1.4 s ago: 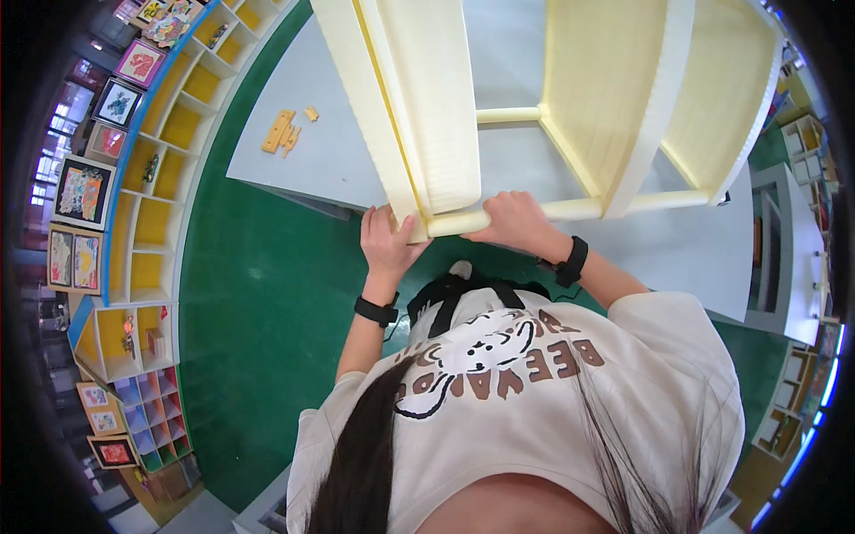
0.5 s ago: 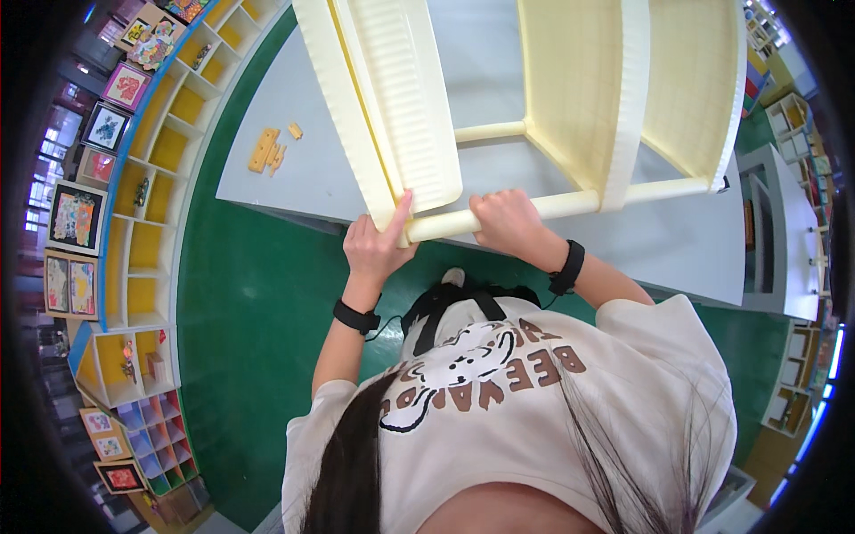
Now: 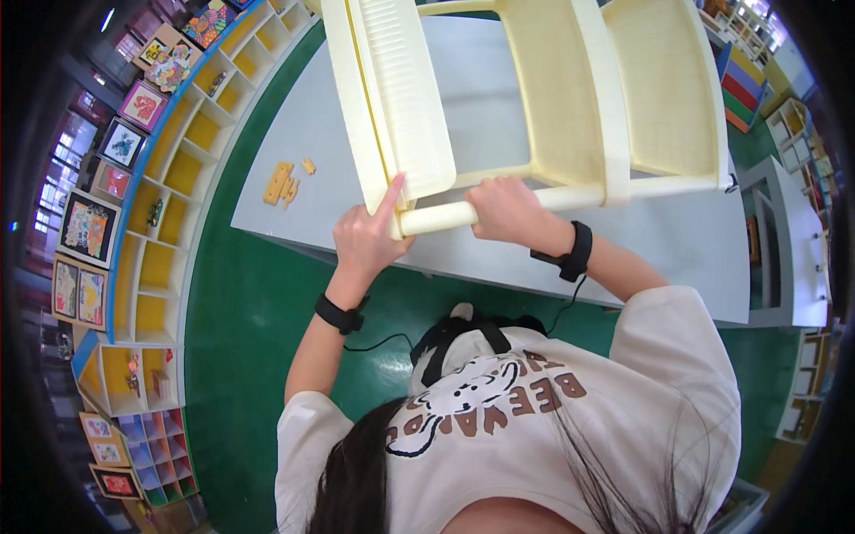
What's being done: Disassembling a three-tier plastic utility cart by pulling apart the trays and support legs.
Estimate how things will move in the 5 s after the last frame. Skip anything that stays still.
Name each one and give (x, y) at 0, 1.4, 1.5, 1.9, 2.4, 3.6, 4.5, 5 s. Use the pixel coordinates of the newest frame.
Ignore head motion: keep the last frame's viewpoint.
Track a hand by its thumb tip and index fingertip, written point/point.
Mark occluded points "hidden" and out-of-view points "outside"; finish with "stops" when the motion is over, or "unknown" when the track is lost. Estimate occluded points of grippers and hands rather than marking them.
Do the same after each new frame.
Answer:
cream plastic tray with handle: (387, 87) (412, 75) (410, 74) (405, 62) (402, 65) (400, 93) (395, 105) (396, 114)
cream cart frame with two shelves and legs: (588, 93) (560, 81) (559, 78) (564, 68) (565, 65) (584, 101) (585, 94) (584, 92)
left hand: (406, 224)/(402, 172) (425, 141)/(414, 87) (424, 140)/(413, 87) (412, 141)/(406, 87) (403, 140)/(396, 86) (324, 170)/(299, 144) (407, 203)/(381, 185) (405, 204)/(379, 188)
right hand: (488, 217)/(488, 212) (421, 145)/(440, 115) (420, 145)/(440, 116) (413, 147)/(440, 111) (401, 149)/(446, 113) (447, 222)/(453, 199) (425, 215)/(443, 207) (431, 214)/(436, 211)

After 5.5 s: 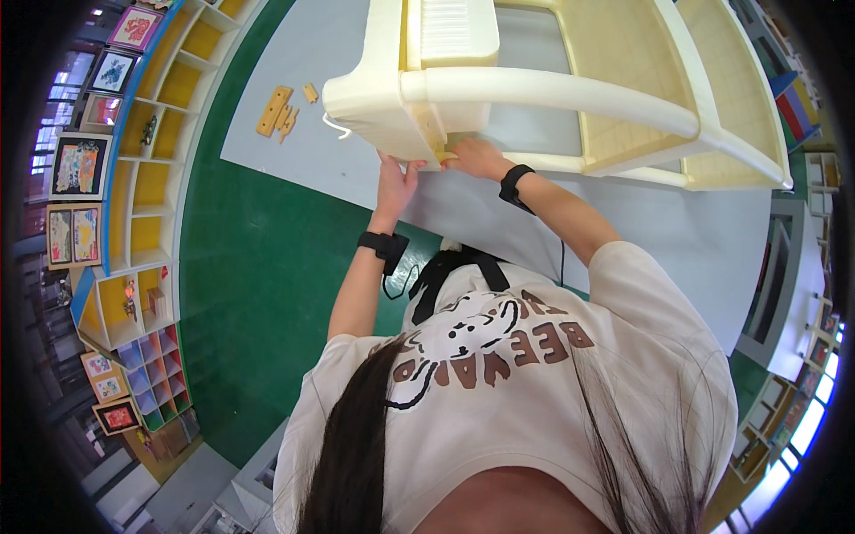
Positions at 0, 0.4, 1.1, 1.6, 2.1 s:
cream plastic tray with handle: (421, 56) (421, 60) (415, 38) (448, 39) (479, 61)
left hand: (416, 159)/(391, 137) (413, 159)/(391, 139) (409, 159)/(384, 134) (428, 181)/(424, 166) (448, 205)/(452, 187)
right hand: (443, 166)/(453, 162) (436, 171)/(459, 160) (455, 189)/(471, 170) (470, 193)/(484, 175) (499, 201)/(508, 180)

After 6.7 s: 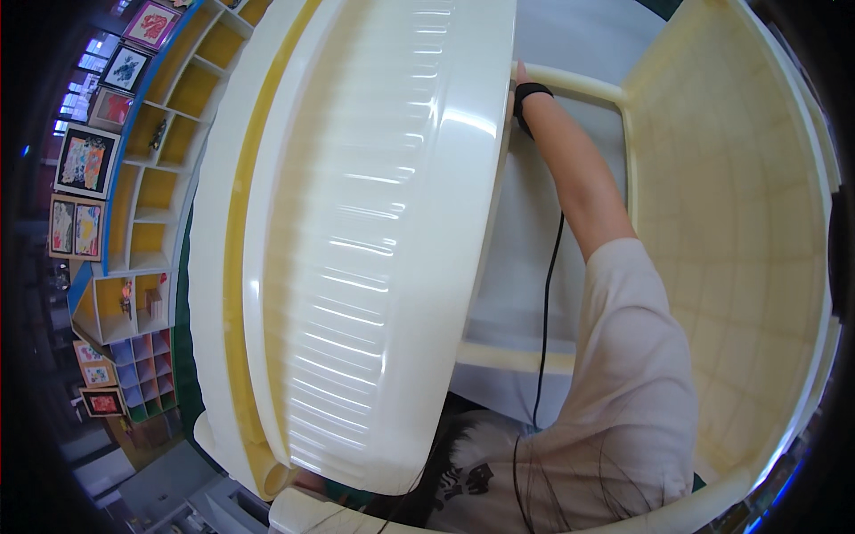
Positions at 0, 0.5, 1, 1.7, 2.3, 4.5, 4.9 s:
cream plastic tray with handle: hidden hidden hidden (389, 116) (302, 166) (313, 167) (410, 112)
cream cart frame with two shelves and legs: (721, 254) (718, 256) (699, 250) (704, 249) (725, 311) (767, 266) hidden
right hand: (471, 67)/(475, 66) (477, 49)/(485, 47) (566, 120)/(589, 119) (626, 355)/(648, 350) (665, 421)/(680, 413) unknown

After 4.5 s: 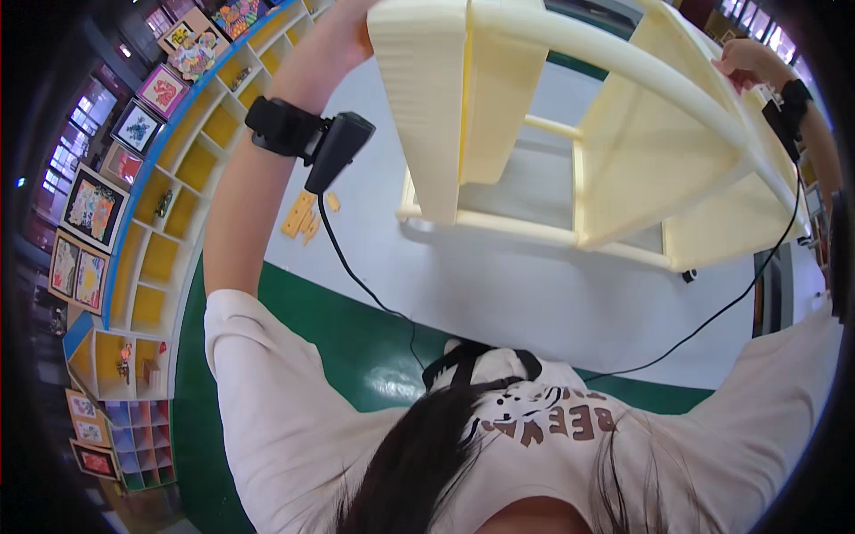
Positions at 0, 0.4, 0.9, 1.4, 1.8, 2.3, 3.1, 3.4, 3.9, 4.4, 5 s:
cream plastic tray with handle: (448, 107) (448, 118) (439, 126) (429, 121) (430, 133) (432, 134) (431, 138) (424, 136) (427, 135) (426, 140) (432, 126)
cream cart frame with two shelves and legs: (648, 160) (640, 157) (646, 166) (649, 155) (643, 156) (641, 153) (632, 148) (633, 147) (631, 141) (627, 152) (634, 136)
left hand: outside (356, 141)/(363, 123) (439, 221)/(431, 205) (441, 226)/(435, 197) (439, 227)/(434, 200) (439, 227)/(434, 200) (438, 223)/(434, 200) (437, 222)/(432, 201) (438, 222)/(434, 201) (422, 218)/(412, 202) (416, 219)/(405, 203)
right hand: (695, 54)/(712, 70) (692, 248)/(708, 201) (456, 241)/(470, 216) (442, 233)/(459, 215) (449, 227)/(461, 224) (448, 228)/(460, 224) (443, 234)/(470, 224) (447, 224)/(467, 224) (448, 225)/(462, 224) (455, 247)/(474, 234) (467, 211)/(489, 173)

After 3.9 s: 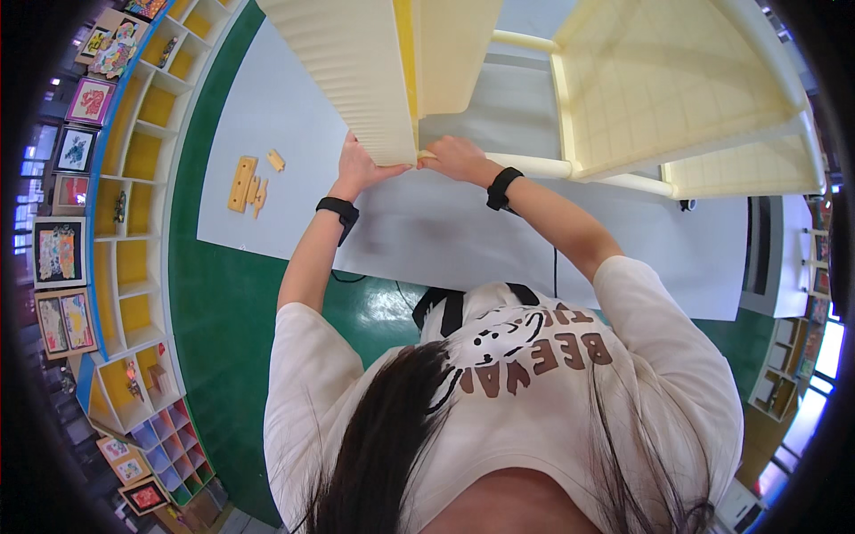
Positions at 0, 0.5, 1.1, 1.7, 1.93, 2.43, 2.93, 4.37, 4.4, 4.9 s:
cream plastic tray with handle: (381, 64) (381, 70) (387, 52) (395, 47) (405, 42) (403, 30) (379, 24) (399, 17) (397, 18) (376, 22)
cream cart frame with two shelves and legs: (655, 93) (650, 103) (658, 74) stops
left hand: (406, 165)/(398, 140) (387, 161)/(373, 144) (380, 161)/(365, 145) (377, 161)/(354, 153) (376, 162)/(353, 154) (379, 157)/(355, 150) (360, 166)/(345, 153) (364, 128)/(336, 131) (364, 127)/(335, 130) (347, 118)/(328, 122)
right hand: (417, 166)/(433, 161) (428, 188)/(448, 168) (439, 150)/(461, 101) (431, 132)/(471, 57) (416, 86)/(480, 17) (414, 51)/outside (393, 68)/(413, 24) (478, 14)/(457, 10) (478, 15)/(456, 11) (453, 11)/(430, 11)

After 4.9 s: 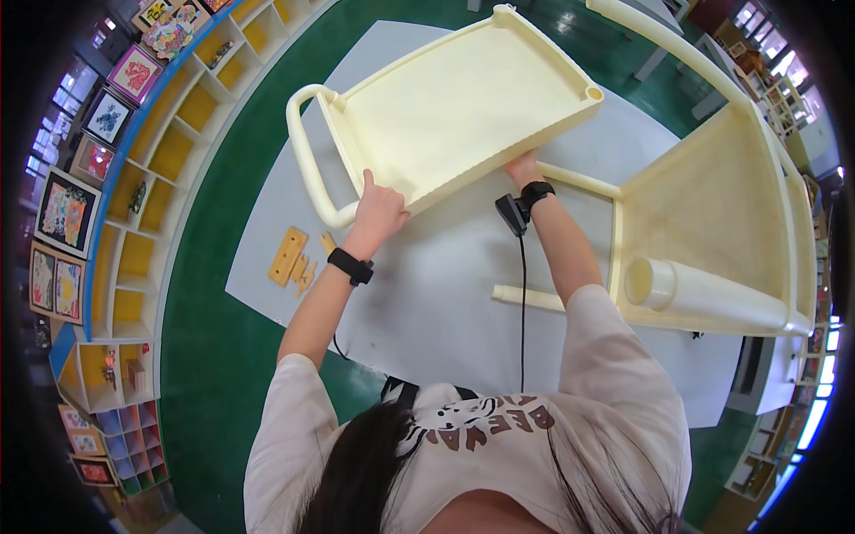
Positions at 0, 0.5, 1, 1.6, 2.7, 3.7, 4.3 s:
cream plastic tray with handle: (454, 117) (455, 121) (446, 121) (451, 119) (493, 128) stops
left hand: (406, 215)/(386, 213) (410, 206)/(392, 201) (409, 205)/(391, 198) (408, 193)/(398, 181) (578, 332)/(585, 333) (596, 355)/(604, 359) (686, 360)/(699, 366)
right hand: (528, 123)/(503, 114) (544, 139)/(514, 122) (530, 145)/(501, 134) (498, 223)/(494, 205) unknown

